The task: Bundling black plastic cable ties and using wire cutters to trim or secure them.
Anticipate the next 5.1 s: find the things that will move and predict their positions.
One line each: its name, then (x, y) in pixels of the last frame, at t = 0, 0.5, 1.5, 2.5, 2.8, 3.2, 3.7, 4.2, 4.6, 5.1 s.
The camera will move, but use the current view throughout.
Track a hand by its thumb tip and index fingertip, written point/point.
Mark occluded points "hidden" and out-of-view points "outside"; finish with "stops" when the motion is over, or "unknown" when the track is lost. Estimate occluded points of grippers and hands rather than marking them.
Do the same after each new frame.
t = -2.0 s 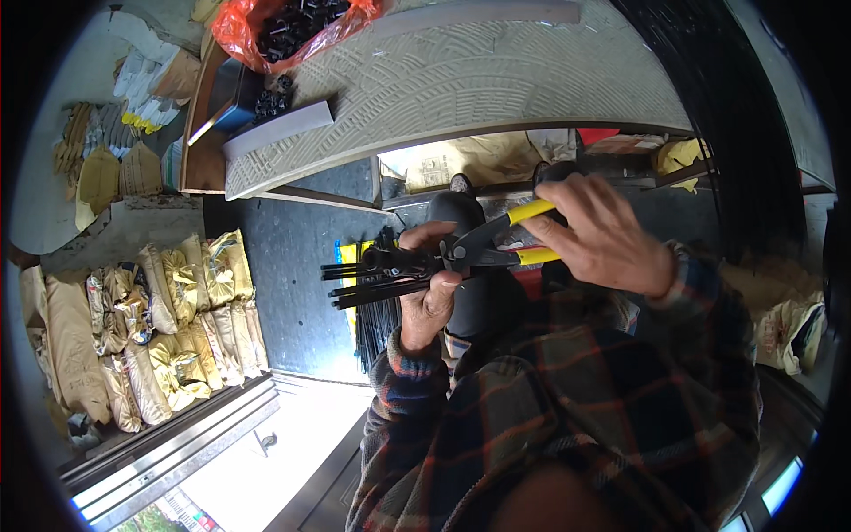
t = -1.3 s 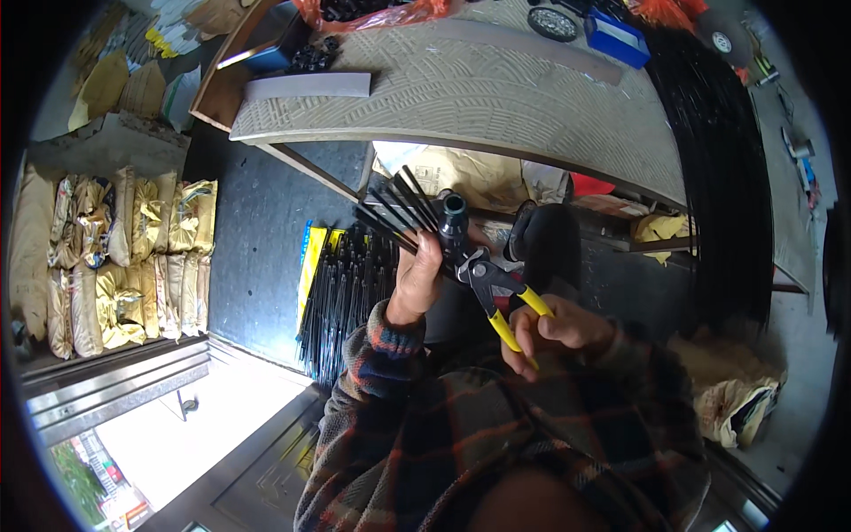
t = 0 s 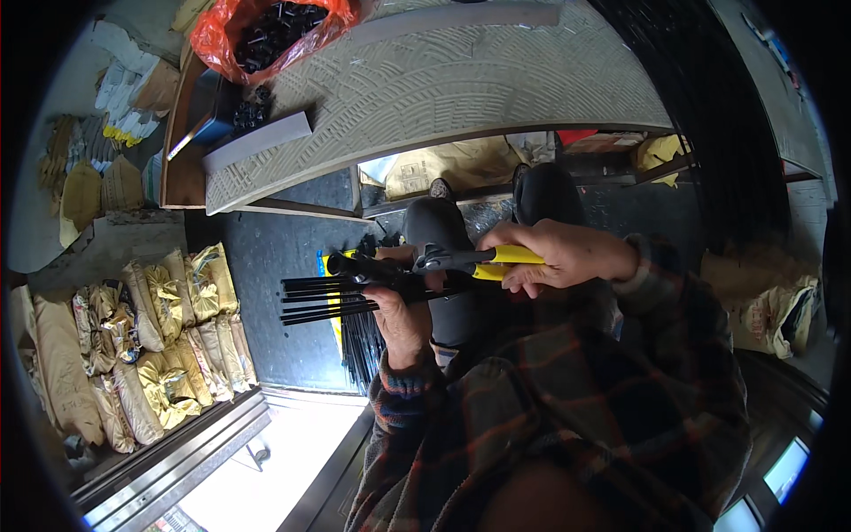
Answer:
yellow-handled wire cutters: (481, 262) (473, 259) outside (535, 277) (547, 257) (525, 274) (500, 249) (519, 261) (514, 244) (501, 259)
wired bundle of black ribs: (366, 293) (370, 279) (387, 258) (431, 358) (425, 357) (420, 354) (407, 337) (401, 324) (396, 320) (388, 322)
left hand: (364, 294)/(410, 253) (368, 279)/(402, 239) (389, 254)/(434, 225) (457, 364)/(473, 293) (449, 369)/(464, 293) (438, 355)/(459, 293) (419, 341)/(442, 286) (404, 328)/(446, 274) (402, 323)/(443, 262) (395, 321)/(436, 256)
right hand: (506, 284)/(485, 255) (485, 277)/(478, 245) outside (500, 329)/(484, 298) (485, 330)/(479, 310) (481, 322)/(474, 312) (462, 314)/(452, 303) (555, 254)/(538, 242) (545, 219)/(521, 192) (530, 251)/(517, 237)

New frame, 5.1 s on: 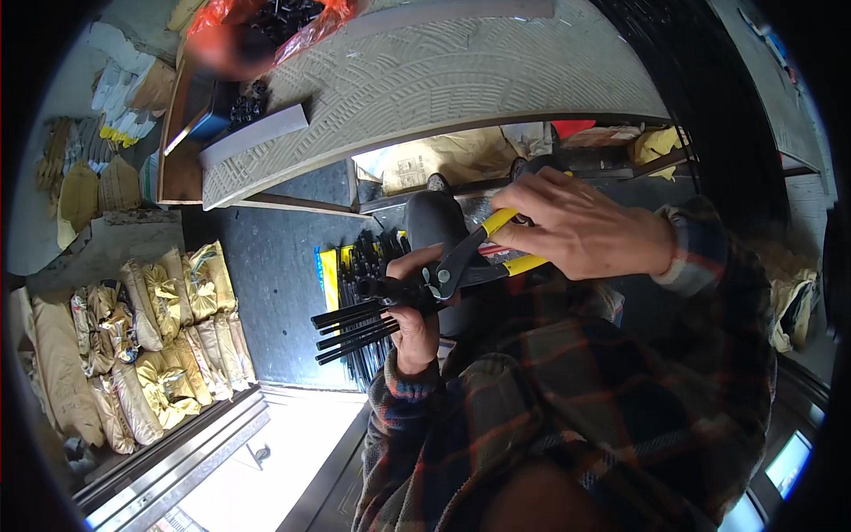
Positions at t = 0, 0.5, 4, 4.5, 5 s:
yellow-handled wire cutters: (495, 249) (528, 259) (528, 48) stops
wired bundle of black ribs: (382, 314) (395, 325) (468, 244) (413, 265) (384, 250)
left hand: (389, 312)/(430, 247) (412, 326)/(454, 266) (473, 248)/(455, 213) (406, 271)/(403, 246) (384, 259)/(386, 239)
right hand: (524, 240)/(511, 226) (564, 284)/(542, 258) (473, 244)/(459, 204) (359, 165)/(354, 168) (288, 67)/(279, 60)

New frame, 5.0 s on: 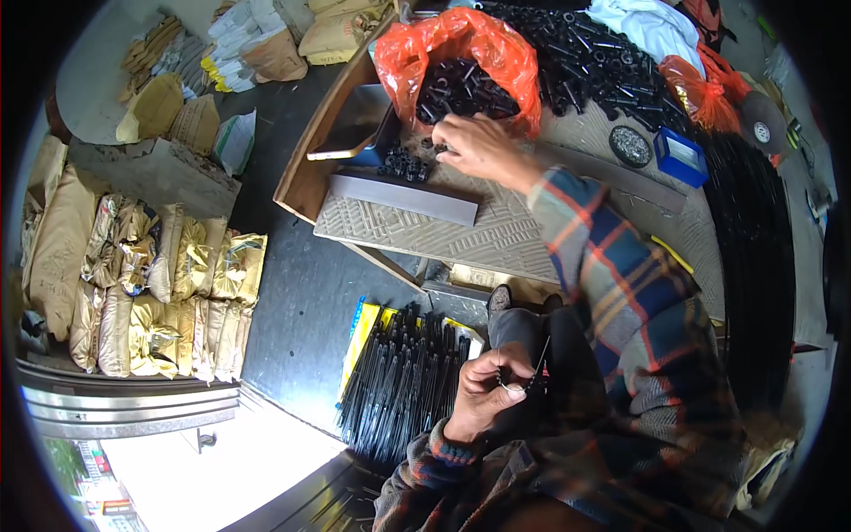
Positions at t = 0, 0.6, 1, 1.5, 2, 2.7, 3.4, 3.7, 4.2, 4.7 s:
wired bundle of black ribs: (520, 386) (605, 371) (622, 372) (616, 369) (606, 366) (602, 375) (567, 404) (559, 417) (540, 437) (537, 413)
black plastic hub cap: (440, 148) (610, 339) (638, 358) (635, 354) (613, 344) (600, 347) (549, 399) (542, 418) (528, 434) (527, 409)
left hand: (521, 394)/(521, 377) (613, 372)/(604, 348) (631, 377)/(625, 354) (628, 368)/(620, 350) (604, 366)/(600, 341) (599, 371)/(594, 340) (553, 418)/(543, 392) (546, 435)/(541, 405) (529, 456)/(521, 427) (529, 424)/(525, 401)
right hand: (446, 158)/(440, 147) (620, 347)/(616, 323) (646, 363)/(649, 352) (639, 365)/(649, 353) (620, 356)/(632, 344) (632, 363)/(654, 299) (546, 428)/(561, 398) (545, 442)/(557, 410) (550, 446)/(545, 421) (530, 418)/(548, 399)

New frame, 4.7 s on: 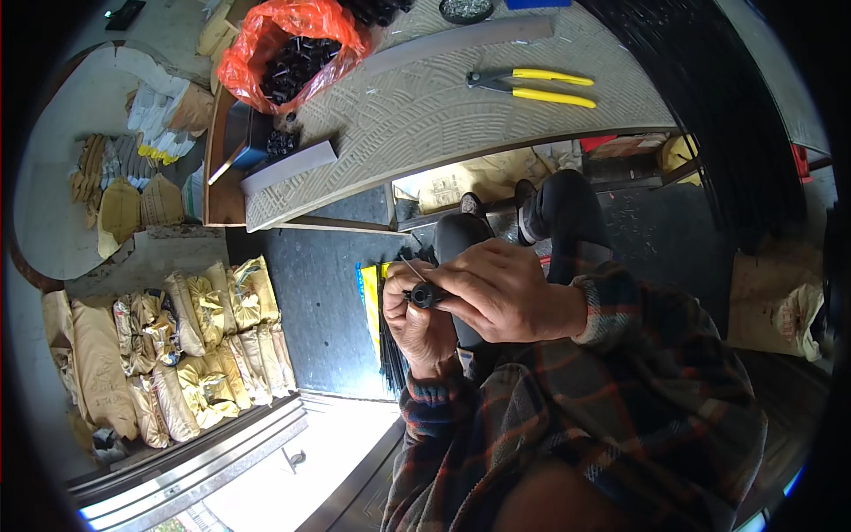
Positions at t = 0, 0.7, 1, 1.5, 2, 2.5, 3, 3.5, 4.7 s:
yellow-handled wire cutters: (525, 84) (525, 84) (525, 84) (515, 85) (438, 254) (463, 256) (520, 295) (549, 280) (508, 255)
wired bundle of black ribs: (437, 298) (440, 302) (459, 301) (450, 290) (431, 294) (433, 294) (476, 327) (489, 312) (458, 281)
black plastic hub cap: (422, 295) (418, 305) (440, 308) (424, 287) (415, 286) (414, 289) (458, 330) (474, 316) (443, 283)
left hand: (422, 312)/(422, 288) (431, 311)/(414, 278) (482, 314)/(462, 286) (413, 313)/(449, 260) (399, 306)/(446, 279) (405, 302)/(433, 261) (499, 364)/(487, 295) (519, 337)/(493, 268) (444, 303)/(456, 242)
right hand: (441, 305)/(436, 278) (456, 293)/(445, 276) (468, 294)/(452, 282) (534, 96)/(548, 80) (488, 205)/(440, 199) (502, 219)/(481, 206) (582, 303)/(554, 273) (599, 279)/(575, 263) (535, 258)/(531, 249)

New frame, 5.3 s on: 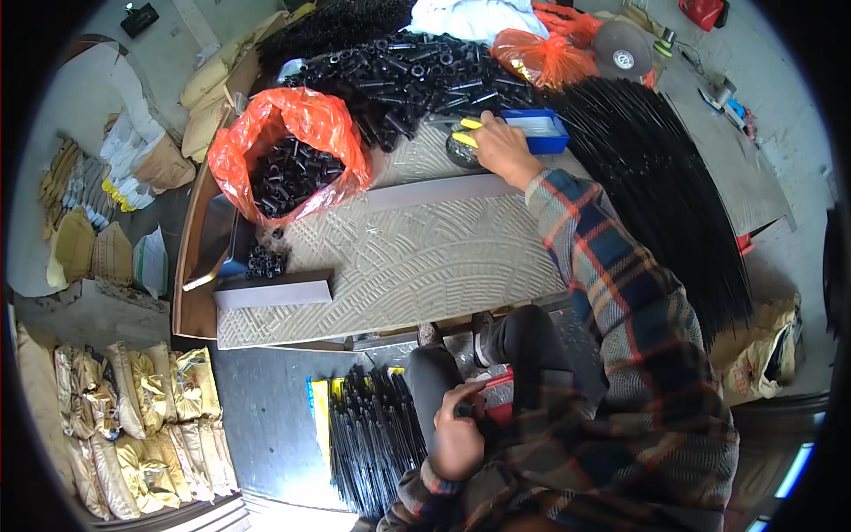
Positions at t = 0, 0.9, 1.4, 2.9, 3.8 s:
yellow-handled wire cutters: (457, 129) (519, 367) (515, 411) (528, 427) (508, 406)
wired bundle of black ribs: (475, 412) (472, 429) (489, 467) (477, 473) (453, 456)
black plastic hub cap: (464, 411) (459, 425) (477, 466) (465, 472) (440, 453)
left hand: (463, 422)/(476, 382) (449, 444)/(475, 397) (473, 497)/(486, 430) (455, 497)/(470, 439) (431, 482)/(450, 423)
right hand: (479, 147)/(478, 141) (489, 421)/(490, 406) (500, 463)/(497, 452) (480, 467)/(480, 459) (531, 386)/(522, 372)

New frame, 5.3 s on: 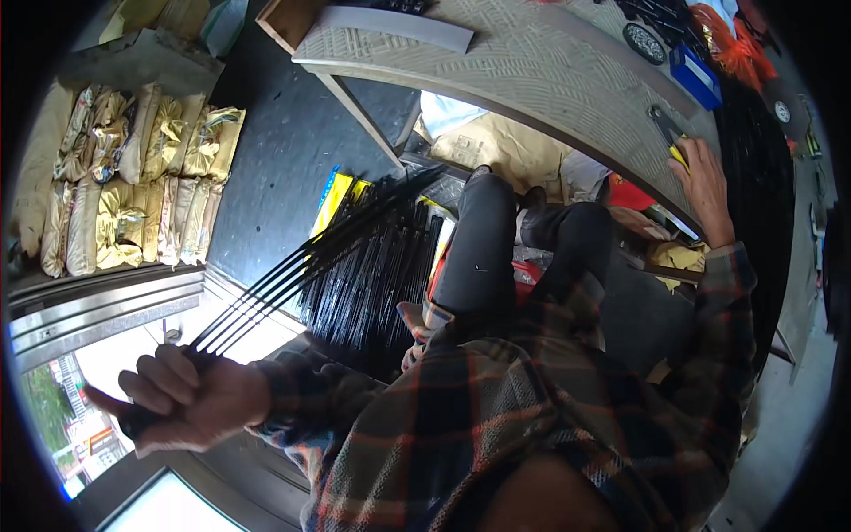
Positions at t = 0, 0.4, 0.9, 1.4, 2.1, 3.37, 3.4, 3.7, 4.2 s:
yellow-handled wire cutters: (673, 141) (686, 153) stops
wired bundle of black ribs: (273, 286) (383, 245) hidden hidden hidden hidden hidden hidden hidden
handful of loose black ribs: hidden hidden (741, 185) (743, 205) (819, 191) (702, 83) (704, 85) (688, 47) (695, 39)
left hand: (143, 464)/(89, 375) (371, 208)/(352, 192) (580, 243)/(597, 216) (728, 240)/(747, 197) (725, 250)/(738, 219) outside outside outside/(693, 6) outside/(700, 21)
right hand: (675, 163)/(682, 143) (714, 196)/(733, 189) (737, 188)/(742, 200) (751, 194)/(747, 208) unknown

